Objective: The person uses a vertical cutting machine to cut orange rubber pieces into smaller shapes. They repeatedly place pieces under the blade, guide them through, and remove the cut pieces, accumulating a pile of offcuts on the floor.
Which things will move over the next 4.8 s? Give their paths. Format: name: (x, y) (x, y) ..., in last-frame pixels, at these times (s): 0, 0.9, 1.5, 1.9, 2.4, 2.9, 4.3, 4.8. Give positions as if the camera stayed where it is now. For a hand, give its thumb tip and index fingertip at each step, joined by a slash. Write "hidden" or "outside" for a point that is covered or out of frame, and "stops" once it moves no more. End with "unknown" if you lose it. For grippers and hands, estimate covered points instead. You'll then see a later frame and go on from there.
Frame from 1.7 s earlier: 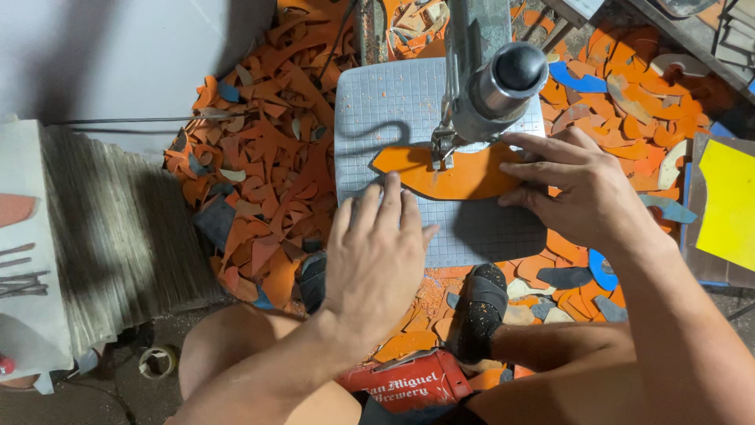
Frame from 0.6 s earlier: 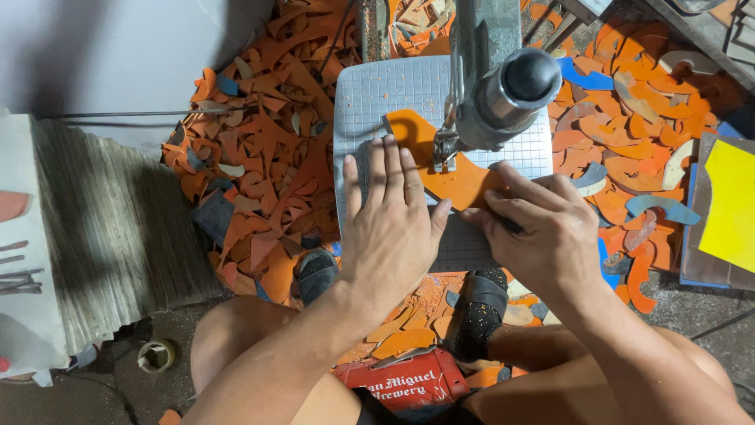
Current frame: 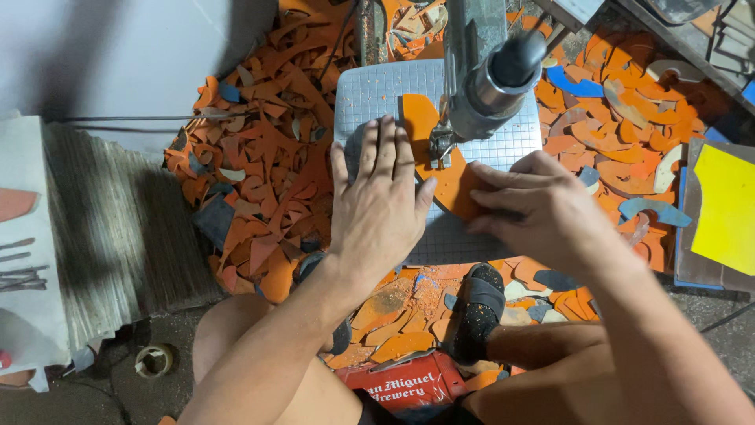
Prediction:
curved orange rubber piece: (444, 168) (447, 168) (448, 167) (446, 168) (443, 163) (442, 159) (435, 145) (433, 133)
left hand: (432, 178)/(397, 130) (470, 240)/(414, 158) (476, 233)/(418, 145) (454, 236)/(422, 144) (437, 229)/(431, 141) (428, 216)/(448, 123) (432, 180)/(414, 148) (429, 171)/(418, 155)
right hand: (481, 229)/(478, 195) (506, 199)/(473, 158) (488, 210)/(503, 169) (471, 215)/(515, 182) (461, 207)/(504, 186) (451, 205)/(503, 189) (481, 181)/(481, 149) (480, 178)/(484, 147)

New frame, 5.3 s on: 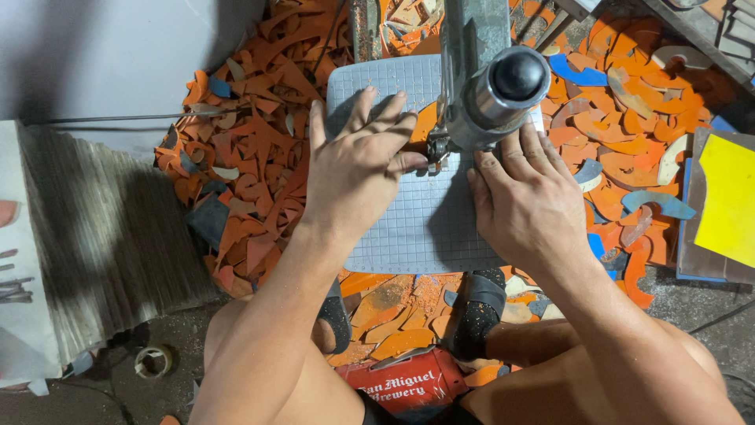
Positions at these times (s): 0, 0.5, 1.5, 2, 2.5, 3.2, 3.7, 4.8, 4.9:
curved orange rubber piece: (426, 123) (425, 99) hidden hidden hidden hidden hidden hidden hidden
curved orange rubber piece: hidden hidden hidden hidden hidden (485, 201) (465, 201) (457, 179) (457, 178)
left hand: (415, 152)/(416, 123) (399, 118)/(417, 98) (363, 110)/(360, 111) (370, 108)/(351, 135) (363, 120)/(351, 138) (460, 265)/(437, 220) (433, 250)/(415, 214) (431, 211)/(417, 169) (428, 208)/(418, 170)
right hand: (474, 174)/(482, 149) (472, 164)/(474, 134) (494, 249)/(493, 242) (481, 266)/(472, 256) (530, 236)/(530, 220) (511, 211)/(526, 199) (516, 217)/(495, 181) (515, 185)/(497, 155) (515, 186)/(496, 156)

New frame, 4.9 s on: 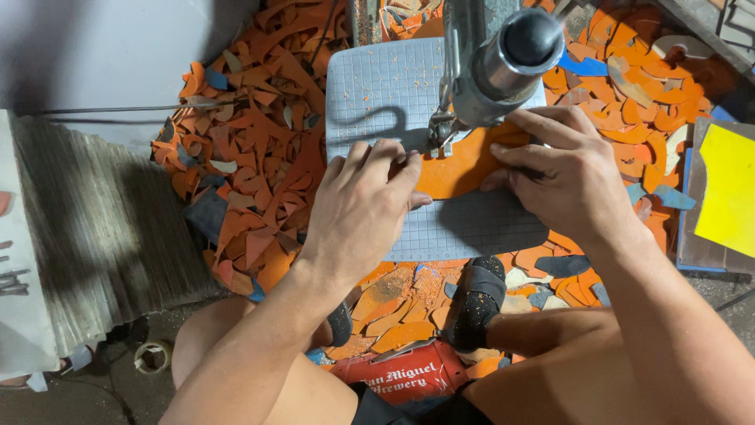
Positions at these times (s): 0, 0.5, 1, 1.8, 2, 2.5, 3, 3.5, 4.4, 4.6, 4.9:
curved orange rubber piece: (457, 169) (452, 166) (453, 166) (446, 171) (446, 168) (443, 164) (441, 159) (439, 159) (441, 153) stops
left hand: (427, 201)/(416, 160) (415, 189)/(407, 157) (404, 167)/(410, 138) (435, 205)/(397, 150) (438, 192)/(395, 141) (427, 169)/(396, 116) (412, 151)/(408, 101) (406, 133)/(416, 76) (451, 197)/(411, 143) (448, 195)/(415, 139) (440, 188)/(414, 128)
right hand: (516, 177)/(497, 146) (493, 188)/(494, 157) (477, 192)/(489, 167) (519, 203)/(497, 181) (498, 212)/(495, 183) (477, 222)/(483, 199) (452, 222)/(464, 198) (419, 216)/(437, 189) (463, 193)/(468, 139) (457, 192)/(469, 140) (452, 189)/(468, 140)

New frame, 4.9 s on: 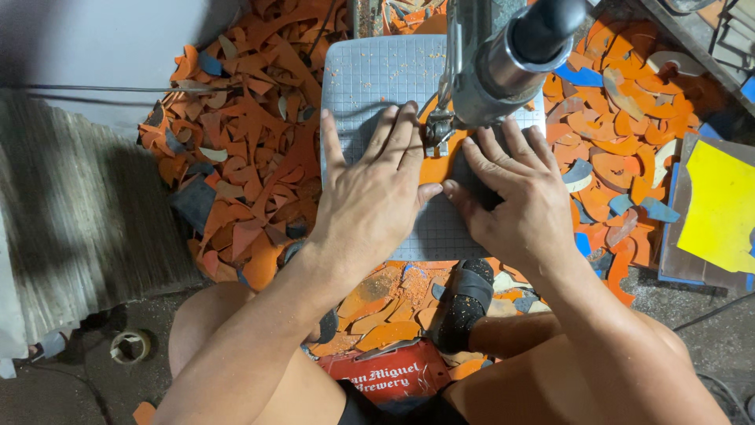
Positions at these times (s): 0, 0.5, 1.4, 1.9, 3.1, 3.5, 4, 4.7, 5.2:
curved orange rubber piece: (439, 148) (436, 136) (441, 105) (427, 111) (428, 77) (642, 55) hidden hidden hidden
curved orange rubber piece: hidden hidden hidden hidden hidden hidden hidden (388, 329) (420, 192)
left hand: (438, 186)/(414, 125) (428, 169)/(412, 116) (410, 143)/(420, 124) (415, 159)/(413, 134) (389, 92)/(404, 96) (365, 84)/(352, 75) (353, 106)/(345, 105) (333, 106)/(325, 97) (388, 216)/(383, 174)
right hand: (449, 188)/(467, 140) (444, 179)/(468, 137) (443, 159)/(471, 125) (473, 170)/(487, 128) (510, 124)/(504, 113) (632, 99)/(642, 90) (525, 178)/(522, 162) (463, 335)/(418, 312) (475, 240)/(471, 201)

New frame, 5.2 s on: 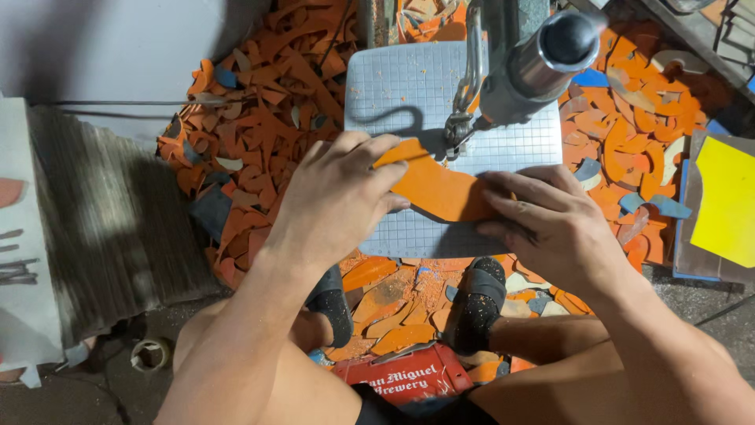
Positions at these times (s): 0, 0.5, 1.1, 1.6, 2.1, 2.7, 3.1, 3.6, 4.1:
curved orange rubber piece: (436, 187) (436, 175) (437, 174) (439, 171) (453, 175) (462, 167) (467, 161) (449, 166) (450, 169)
left hand: (405, 210)/(400, 170) (412, 194)/(405, 158) (414, 191)/(405, 153) (416, 192)/(405, 153) (433, 205)/(412, 166) (444, 199)/(426, 166) (458, 197)/(438, 165) (411, 219)/(416, 180) (430, 228)/(432, 186)
right hand: (491, 232)/(486, 193) (493, 213)/(487, 188) (489, 207)/(487, 183) (495, 200)/(490, 175) (511, 175)/(517, 154) (519, 150)/(522, 139) (537, 114)/(534, 105) (475, 207)/(474, 174) (474, 195)/(478, 162)

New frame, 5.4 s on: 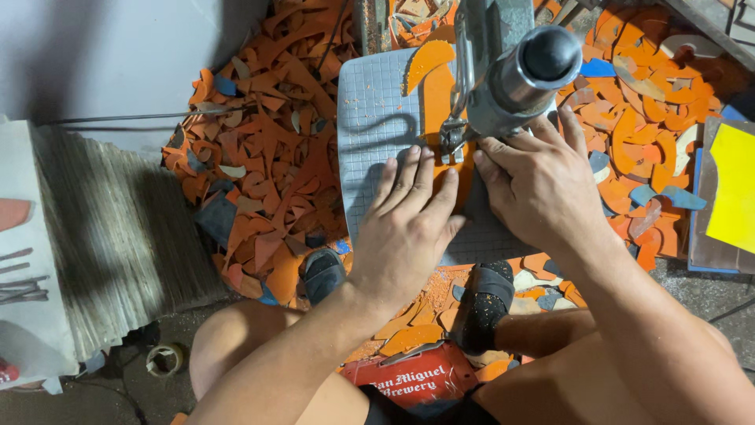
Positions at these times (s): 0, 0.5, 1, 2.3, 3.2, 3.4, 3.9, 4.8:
curved orange rubber piece: (444, 144) (445, 150) (444, 147) (434, 129) (427, 120) (426, 119) (422, 115) (417, 113)
left hand: (462, 221)/(449, 171) (431, 229)/(421, 164) (434, 231)/(426, 166) (451, 233)/(427, 163) (454, 229)/(425, 157) (457, 227)/(425, 156) (459, 224)/(427, 156) (464, 213)/(423, 154)
right hand: (481, 160)/(483, 140) (447, 222)/(459, 194) (454, 216)/(466, 190) (477, 201)/(479, 164) (482, 181)/(488, 153) (483, 176)/(491, 149) (489, 164)/(491, 143) (487, 154)/(492, 143)

